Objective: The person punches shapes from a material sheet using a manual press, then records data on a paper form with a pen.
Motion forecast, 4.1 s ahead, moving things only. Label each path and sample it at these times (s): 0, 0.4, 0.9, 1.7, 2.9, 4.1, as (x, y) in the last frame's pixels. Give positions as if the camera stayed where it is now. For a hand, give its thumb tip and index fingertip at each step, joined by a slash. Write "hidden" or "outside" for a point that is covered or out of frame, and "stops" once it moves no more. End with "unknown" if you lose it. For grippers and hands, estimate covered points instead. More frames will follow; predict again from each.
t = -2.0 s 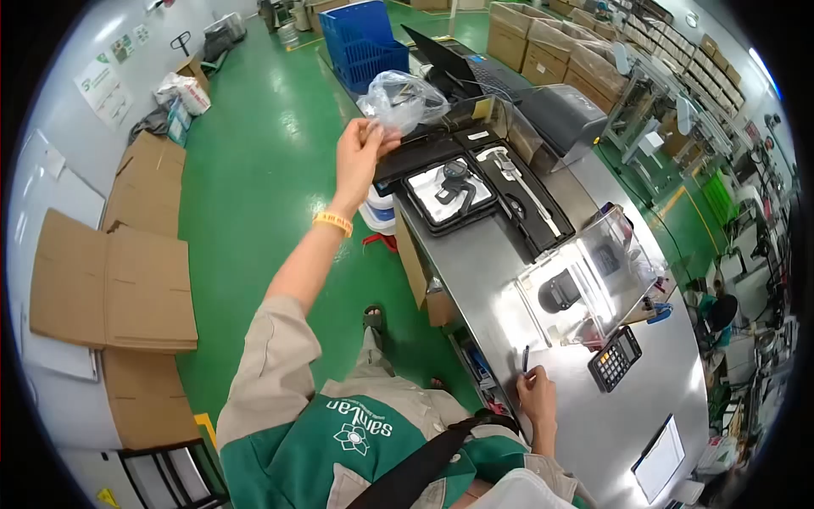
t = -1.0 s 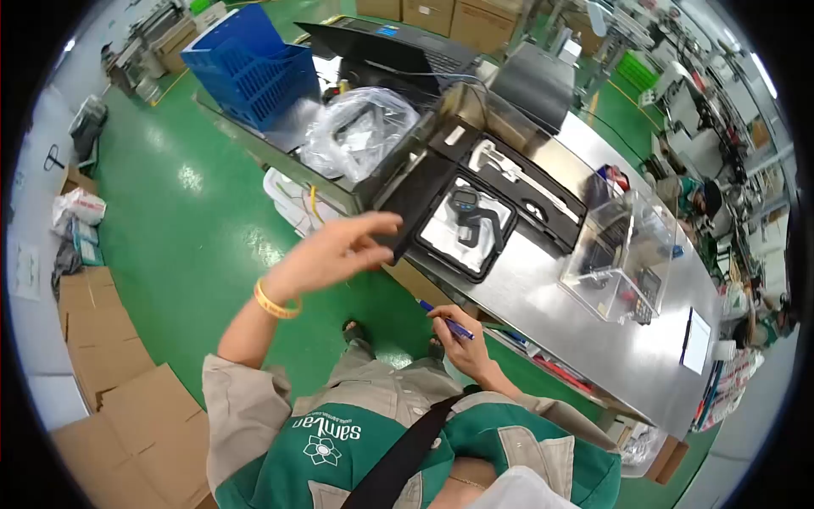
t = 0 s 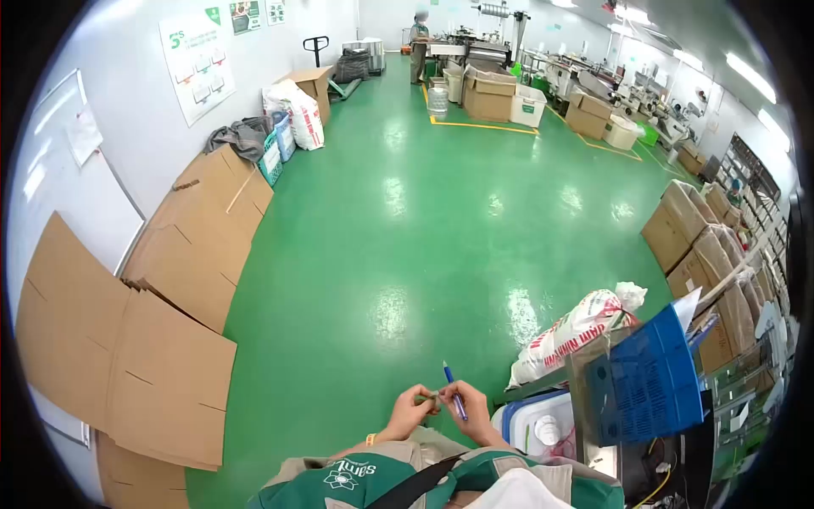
blue pen: (454, 391) (486, 248) (580, 185) (630, 146) (670, 145) (697, 157)
left hand: (433, 402)/(432, 397) (471, 258)/(472, 264) (570, 183)/(568, 188) (625, 145)/(624, 144) (668, 144)/(669, 144) (674, 157)/(674, 158)
right hand: (443, 398)/(448, 397) (479, 252)/(484, 250) (575, 184)/(577, 185) (627, 144)/(629, 147) (670, 144)/(670, 145) (697, 156)/(696, 157)

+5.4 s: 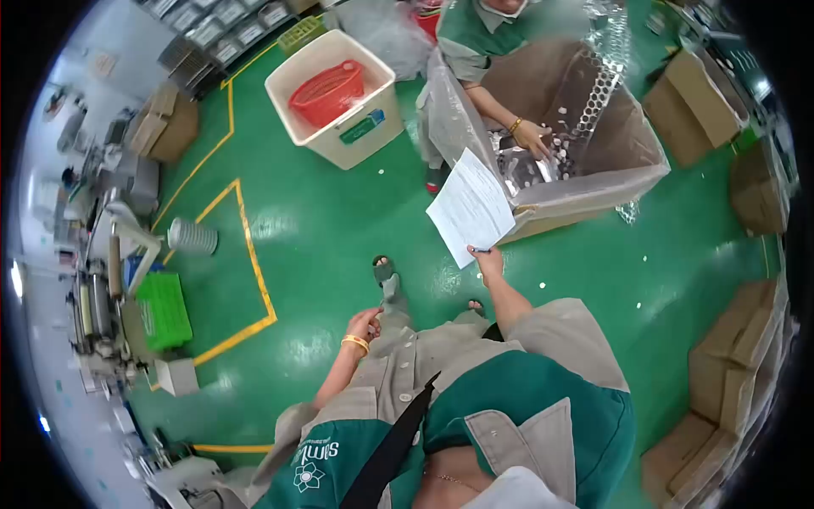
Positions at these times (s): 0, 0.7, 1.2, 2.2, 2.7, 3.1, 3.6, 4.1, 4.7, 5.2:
blue pen: hidden (470, 272) (442, 261) (417, 257) (416, 250) (417, 249) (418, 260) (444, 273) (455, 240) (462, 228)
printed paper form: (469, 207) (421, 179) (423, 174) (420, 158) (422, 155) (424, 155) (427, 156) (462, 199) (464, 207) (482, 193)
left hand: (376, 307)/(381, 310) (401, 219)/(411, 228) (401, 229)/(411, 235) (407, 229)/(413, 235) (408, 227)/(415, 233) (407, 227)/(414, 234) (404, 237)/(407, 242) (432, 238)/(435, 239) (461, 223)/(469, 222) (471, 203)/(478, 201)
right hand: (467, 248)/(483, 243) (458, 255)/(457, 261) (453, 246)/(447, 235) (420, 227)/(419, 235) (420, 222)/(419, 229) (419, 222)/(420, 229) (434, 235)/(438, 238) (464, 261)/(470, 265) (464, 226)/(469, 226) (471, 213)/(471, 214)

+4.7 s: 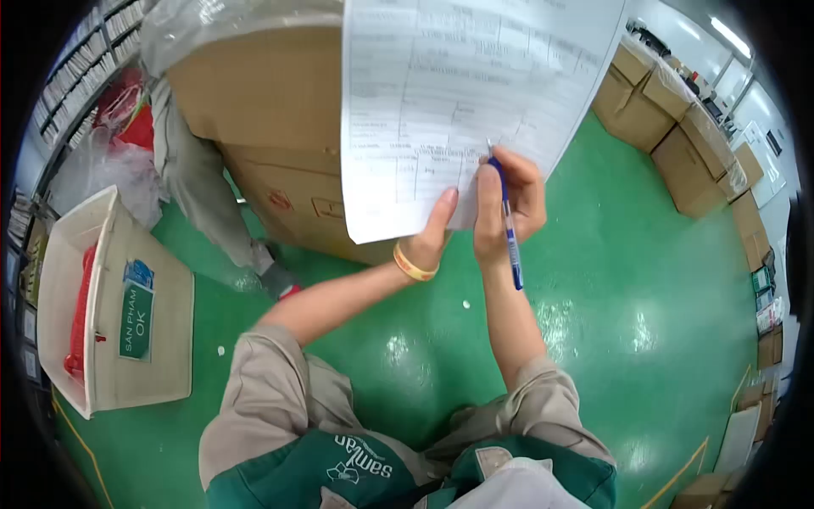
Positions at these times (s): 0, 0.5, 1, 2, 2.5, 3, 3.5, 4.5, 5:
blue pen: (507, 223) (466, 205) (470, 194) (470, 196) (469, 195) (463, 195) (480, 216) hidden hidden
printed paper form: (458, 102) (446, 62) (444, 55) (445, 51) (447, 51) (445, 50) (446, 77) (453, 158) (453, 158)
left hand: (453, 194)/(457, 179) (413, 153)/(409, 148) (424, 141)/(411, 133) (423, 140)/(409, 132) (424, 139)/(408, 132) (422, 139)/(408, 131) (437, 188)/(422, 174) outside (141, 298)/(142, 283)
right hand: (487, 169)/(497, 154) (446, 152)/(452, 147) (440, 140)/(446, 141) (441, 144)/(445, 143) (442, 142)/(448, 143) (441, 140)/(445, 141) (456, 165)/(459, 161) (709, 377)/(713, 344) (727, 360)/(723, 350)

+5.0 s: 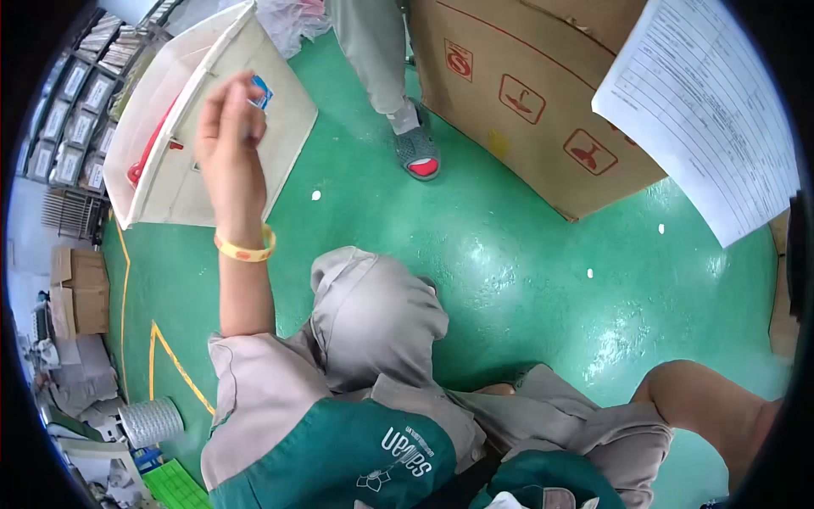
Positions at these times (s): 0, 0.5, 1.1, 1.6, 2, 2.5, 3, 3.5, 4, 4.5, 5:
blue pen: hidden hidden (676, 259) (659, 234) (656, 236) (654, 231) (655, 227) (694, 260) hidden hidden hidden
printed paper form: (706, 115) (706, 115) (724, 84) (775, 175) (751, 110) hidden (760, 107) hidden hidden hidden hidden
left hand: (236, 89)/(248, 73) (283, 48)/(299, 27) unknown

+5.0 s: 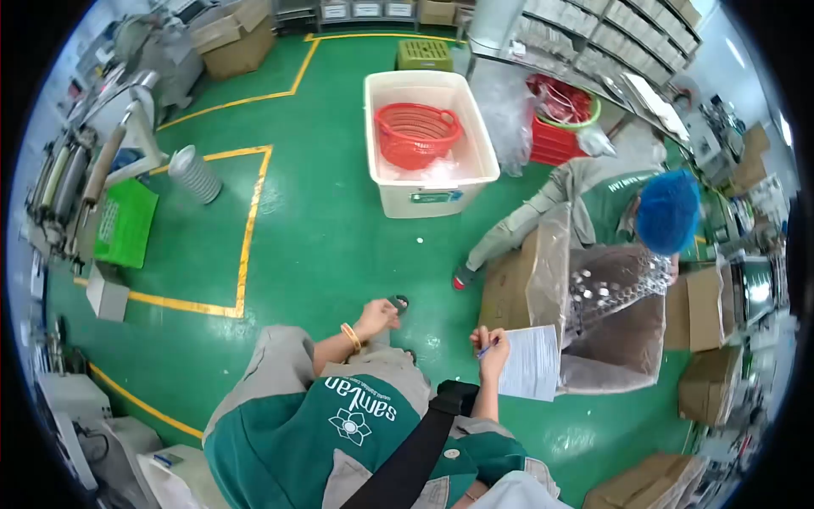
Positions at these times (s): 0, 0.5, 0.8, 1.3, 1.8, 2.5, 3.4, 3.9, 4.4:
blue pen: (486, 347) (301, 407) (199, 422) (121, 364) (89, 331) (69, 227) (31, 299) hidden hidden
silver and white foil sheet scrap: hidden hidden hidden hidden hidden hidden (26, 272) (28, 263) (34, 241)
left hand: (395, 309)/(395, 311) (312, 378)/(315, 363) (209, 406)/(214, 393) (140, 362)/(142, 361) (107, 338)/(108, 336) (103, 360)/(105, 363) (74, 362)/(77, 363) (74, 359)/(77, 361) (66, 339)/(68, 341)
right hand: (482, 328)/(489, 339) (314, 386)/(307, 371) (211, 401)/(210, 396) (134, 360)/(137, 356) (94, 332)/(96, 330) (86, 221)/(87, 221) (41, 292)/(43, 293) (33, 260)/(28, 255) (36, 236)/(36, 232)

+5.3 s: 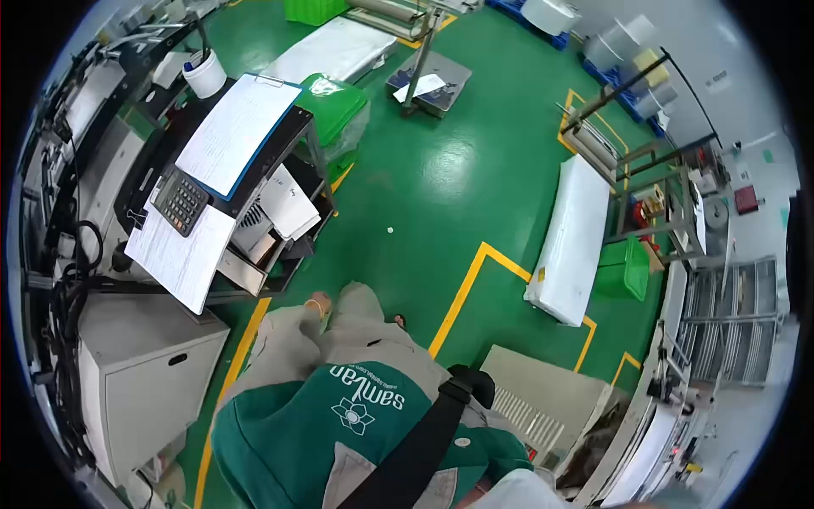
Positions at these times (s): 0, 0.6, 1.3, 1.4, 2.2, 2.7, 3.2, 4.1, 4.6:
silver and white foil sheet scrap: (471, 366) (437, 131) (362, 86) (348, 82) hidden hidden hidden hidden hidden
green bin lid: (331, 104) (318, 109) (307, 78) (308, 80) (314, 111) (314, 111) hidden hidden hidden
left hand: (329, 302)/(329, 301) (342, 118)/(345, 129) (299, 84)/(303, 84) (297, 85)/(301, 86) (381, 137)/(376, 139) (364, 307)/(361, 311) (397, 455)/(398, 451) unknown
right hand: (643, 465)/(633, 475) (448, 144)/(454, 147) (366, 85)/(369, 88) (350, 86)/(356, 88) (415, 113)/(412, 117) (350, 206)/(348, 208) (293, 313)/(293, 313) outside outside

